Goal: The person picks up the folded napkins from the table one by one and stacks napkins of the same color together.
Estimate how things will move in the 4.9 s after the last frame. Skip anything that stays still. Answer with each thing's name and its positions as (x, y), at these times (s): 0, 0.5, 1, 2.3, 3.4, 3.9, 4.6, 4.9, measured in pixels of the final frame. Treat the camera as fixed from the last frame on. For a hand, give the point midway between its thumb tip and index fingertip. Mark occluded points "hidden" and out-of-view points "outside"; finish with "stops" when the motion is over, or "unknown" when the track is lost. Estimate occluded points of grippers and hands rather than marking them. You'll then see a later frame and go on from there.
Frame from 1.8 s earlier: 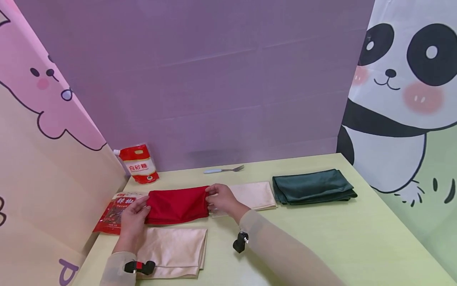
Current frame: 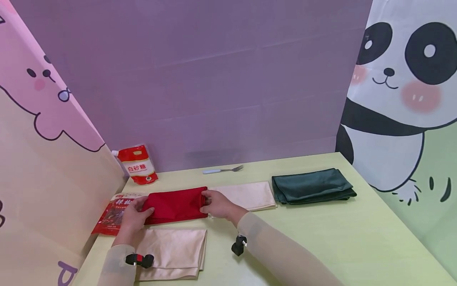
left hand: (163, 200) (163, 201) (163, 201) (159, 205) (159, 212) (158, 215) (155, 224) (156, 228)
right hand: (210, 199) (214, 197) (214, 195) (217, 196) (213, 208) (211, 217) (212, 227) (213, 229)

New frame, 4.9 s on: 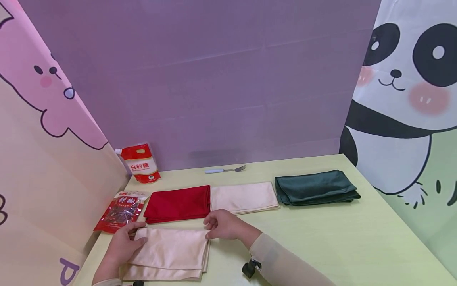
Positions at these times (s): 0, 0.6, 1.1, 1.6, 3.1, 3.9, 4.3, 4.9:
folded cream satin napkin: (171, 253) (171, 255) (171, 256) (173, 254) (185, 239) (189, 232) (191, 227) (195, 219)
left hand: (158, 227) (160, 228) (160, 229) (160, 229) (164, 226) (166, 217) (167, 214) (169, 210)
right hand: (215, 229) (215, 233) (218, 238) (220, 232) (225, 208) (226, 205) (228, 199) (233, 189)

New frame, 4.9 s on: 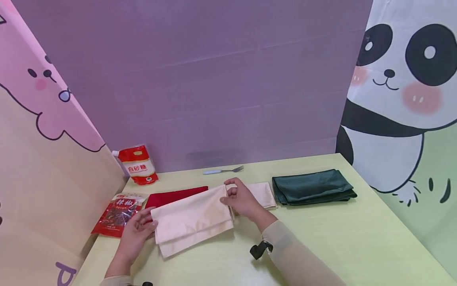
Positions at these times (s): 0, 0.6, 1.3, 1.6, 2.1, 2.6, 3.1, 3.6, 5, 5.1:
folded cream satin napkin: (193, 220) (198, 209) (208, 199) (213, 195) (221, 189) (229, 186) (235, 185) (238, 185) (240, 193) (240, 194)
left hand: (167, 211) (170, 201) (180, 190) (184, 185) (193, 181) (201, 179) (208, 179) (212, 176) (219, 184) (219, 185)
right hand: (231, 189) (238, 183) (249, 174) (254, 172) (262, 167) (270, 166) (275, 166) (276, 165) (274, 176) (274, 177)

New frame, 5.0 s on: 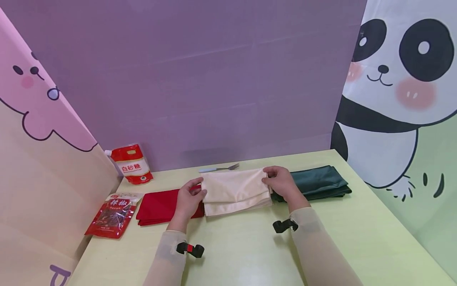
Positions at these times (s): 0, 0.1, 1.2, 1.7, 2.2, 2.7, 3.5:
right hand: (270, 174) (270, 175) (271, 181) (273, 184) (274, 182) (274, 183) (268, 179)

